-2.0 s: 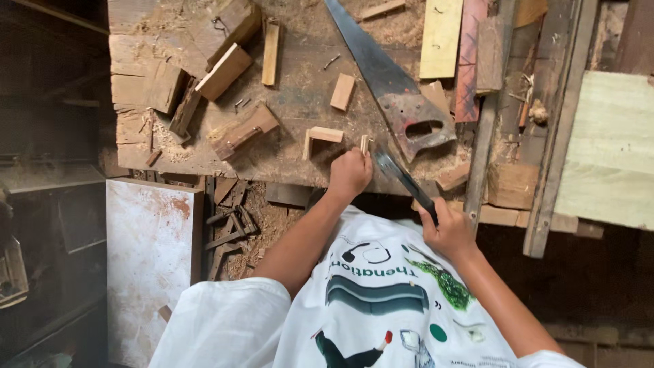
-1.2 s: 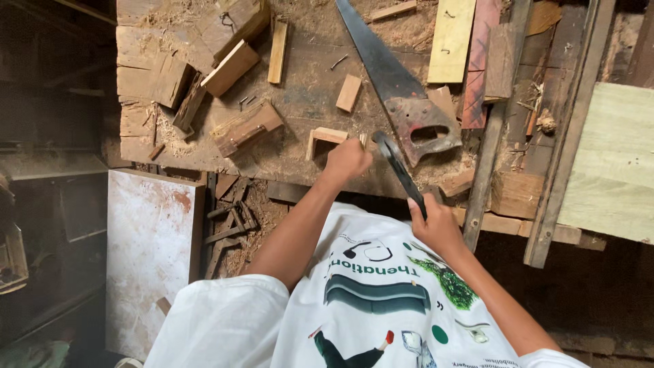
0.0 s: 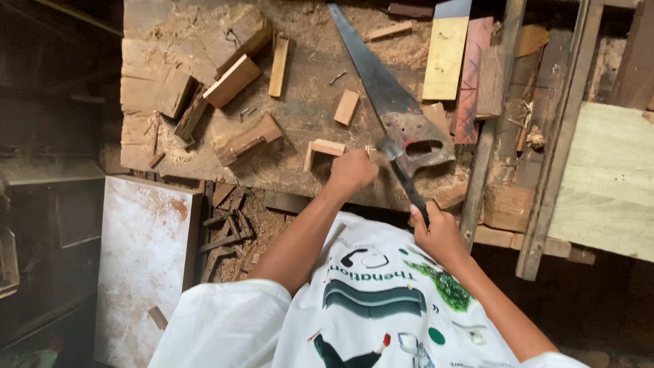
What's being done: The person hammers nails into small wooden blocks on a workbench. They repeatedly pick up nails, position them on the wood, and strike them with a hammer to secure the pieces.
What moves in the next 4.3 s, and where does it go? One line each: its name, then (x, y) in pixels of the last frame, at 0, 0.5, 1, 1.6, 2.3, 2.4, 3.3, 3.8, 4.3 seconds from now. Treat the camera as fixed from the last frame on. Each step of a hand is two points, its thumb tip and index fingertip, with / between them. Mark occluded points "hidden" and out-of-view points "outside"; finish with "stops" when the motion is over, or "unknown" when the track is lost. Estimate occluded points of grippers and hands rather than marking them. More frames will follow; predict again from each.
claw hammer with black handle: (406, 180) (408, 173) (406, 182) (414, 174) (411, 182) (402, 184) (400, 186) (418, 171) (378, 159)
small square wooden board: (368, 151) (366, 153) (364, 156) (365, 156) (363, 159) (361, 160) (359, 161) (353, 177) (338, 184)
left hand: (369, 166)/(364, 164) (367, 167)/(361, 168) (369, 166)/(361, 165) (367, 172)/(357, 169) (365, 172)/(358, 169) (364, 172)/(358, 168) (361, 173)/(353, 175) (347, 192)/(348, 185) (335, 202)/(330, 158)
right hand: (412, 208)/(421, 216) (411, 206)/(417, 214) (414, 212)/(417, 215) (416, 212)/(419, 218) (413, 215)/(420, 224) (412, 215)/(420, 223) (410, 220)/(418, 226) (405, 213)/(413, 215) (351, 193)/(363, 192)

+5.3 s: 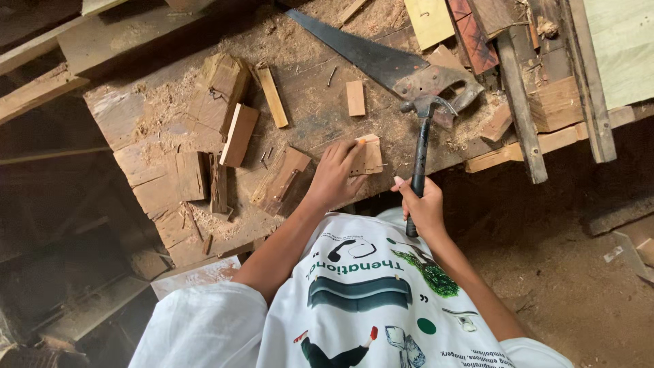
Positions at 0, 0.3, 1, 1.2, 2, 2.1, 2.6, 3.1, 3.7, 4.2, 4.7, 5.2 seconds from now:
claw hammer with black handle: (421, 155) (416, 162) (410, 172) (408, 172) (399, 167) (403, 171) (398, 169) (406, 167) (393, 162) (391, 165) (383, 163) (382, 157)
small square wooden board: (369, 156) (367, 154) (357, 153) (356, 154) (350, 153) (351, 155) (351, 156) (352, 154) stops
L-shaped wooden assembly: (366, 139) (361, 136) (347, 140) (349, 143) hidden hidden hidden hidden hidden hidden hidden hidden
left hand: (364, 179)/(362, 143) (362, 176)/(356, 141) (356, 171)/(344, 137) (356, 173)/(343, 139) (365, 166)/(341, 134) (365, 165)/(340, 134) (366, 168)/(341, 137) stops
right hand: (398, 181)/(399, 192) (409, 188)/(406, 202) (412, 202)/(412, 214) (413, 203)/(415, 216) (412, 202)/(418, 203) (412, 203)/(418, 202) (409, 198)/(420, 200) (412, 202)/(420, 202) (410, 193)/(425, 199) (407, 199)/(420, 200) (401, 193)/(417, 199) (400, 187)/(416, 194)

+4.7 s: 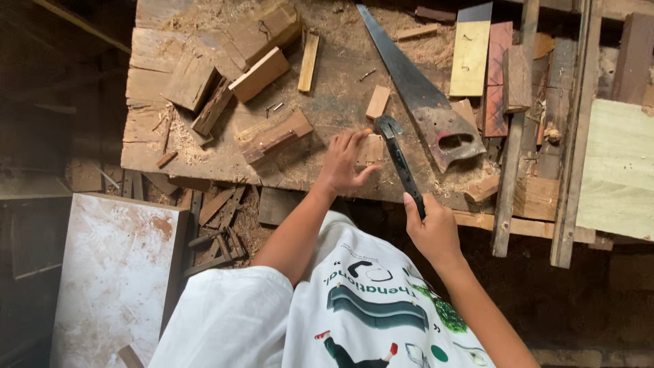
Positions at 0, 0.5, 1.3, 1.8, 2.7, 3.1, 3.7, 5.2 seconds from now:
claw hammer with black handle: (401, 166) (402, 161) (402, 174) (399, 178) (413, 169) (420, 171) (403, 171) (439, 159)
small square wooden board: (372, 149) (373, 149) (368, 153) (367, 154) (368, 151) (371, 149) (366, 152) (365, 164)
left hand: (379, 167)/(366, 131) (378, 167)/(366, 132) (378, 168)/(366, 133) (376, 169)/(366, 134) (379, 165)/(366, 131) (381, 164)/(367, 131) (379, 163)/(364, 130) (353, 140)/(359, 130)
right hand: (407, 198)/(416, 212) (408, 193)/(417, 207) (408, 207)/(414, 215) (402, 208)/(409, 212) (415, 209)/(418, 218) (415, 211)/(418, 217) (406, 200)/(418, 211) (408, 185)/(415, 190)

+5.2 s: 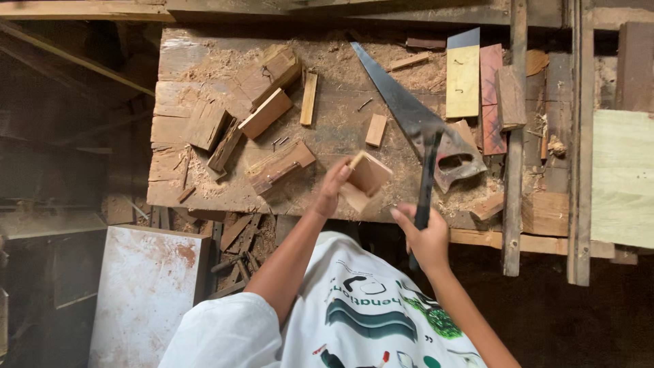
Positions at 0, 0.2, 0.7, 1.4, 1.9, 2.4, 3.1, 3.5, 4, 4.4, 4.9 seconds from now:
claw hammer with black handle: (426, 189) (423, 148) (417, 130) (433, 150) (428, 157) (453, 129) (451, 132) (419, 154) (389, 161) (385, 162) (371, 166)
small square wooden board: (355, 196) (351, 193) (329, 166) (349, 125) (334, 118) stops
L-shaped wooden assembly: (370, 174) (374, 169) (356, 148) (355, 120) (339, 114) stops
small metal nail: hidden hidden hidden hidden hidden hidden hidden (317, 136) (331, 131) stops
left hand: (346, 172)/(353, 160) (352, 170)/(362, 162) (345, 144)/(358, 154) (359, 165)/(348, 124) (343, 164)/(327, 121) (289, 149)/(287, 138) (295, 148)/(296, 139) (318, 136)/(317, 126) (334, 137)/(334, 117) (333, 136)/(335, 116) (336, 137)/(328, 116)
right hand: (398, 215)/(405, 218) (384, 182)/(400, 181) (374, 166)/(389, 173) (410, 163)/(403, 173) (416, 172)/(416, 188) (452, 156)/(469, 150) (443, 159)/(447, 162) (412, 187)/(410, 183) (389, 193)/(388, 195) (388, 195)/(384, 197) (379, 196)/(382, 206)

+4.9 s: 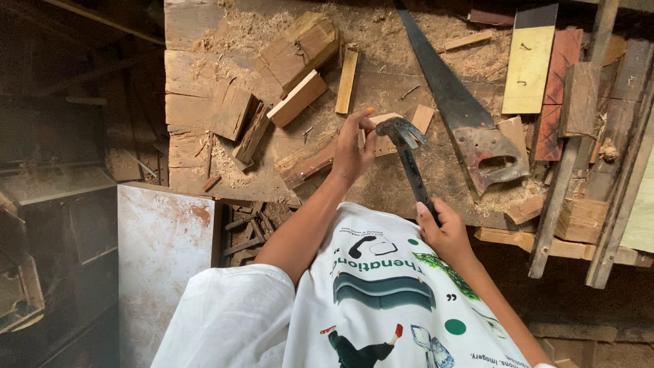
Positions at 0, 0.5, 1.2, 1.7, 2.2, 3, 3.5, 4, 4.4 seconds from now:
claw hammer with black handle: (413, 172) (414, 170) (405, 169) (423, 164) (430, 136) (431, 152) (424, 164) (410, 173) (420, 166)
left hand: (375, 132)/(371, 112) (373, 131)/(367, 112) (373, 134)/(368, 117) (379, 135)/(376, 116) (384, 158)/(376, 116) stops
right hand: (419, 210)/(420, 219) (417, 202)/(422, 205) (415, 201)/(422, 210) (423, 198)/(423, 209) (408, 165)/(414, 170) (433, 186)/(432, 202) (424, 197)/(428, 210) (416, 204)/(425, 213) (419, 201)/(427, 212)

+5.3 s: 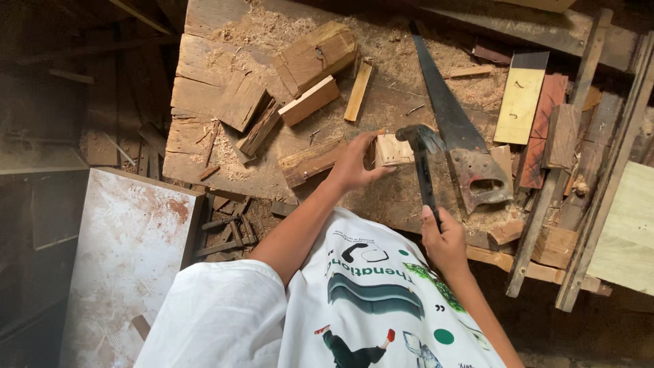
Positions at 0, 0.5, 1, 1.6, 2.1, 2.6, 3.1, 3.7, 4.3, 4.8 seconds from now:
claw hammer with black handle: (424, 176) (426, 166) (424, 171) (430, 187) (414, 196) (416, 192) (421, 198) (407, 198) (412, 198) (418, 202)
small square wooden board: (394, 150) (397, 150) (396, 154) (398, 163) (393, 166) (394, 166) (396, 166) (405, 161) (401, 165) (398, 168)
L-shaped wooden assembly: (377, 151) (376, 150) (376, 153) (380, 162) (395, 147) (392, 149) (396, 148) (402, 147) stops
left hand: (392, 173)/(377, 133) (393, 169)/(384, 131) (393, 173)/(384, 135) (387, 183)/(384, 144) (386, 185)/(384, 148) (387, 186)/(385, 147) stops
right hand: (425, 212)/(423, 227) (429, 203)/(428, 222) (428, 206)/(433, 226) (432, 222)/(427, 240) (419, 227)/(422, 239) (416, 223)/(420, 237) (418, 232)/(420, 243) (410, 234)/(418, 234) (413, 229)/(419, 233) (414, 228)/(420, 234)

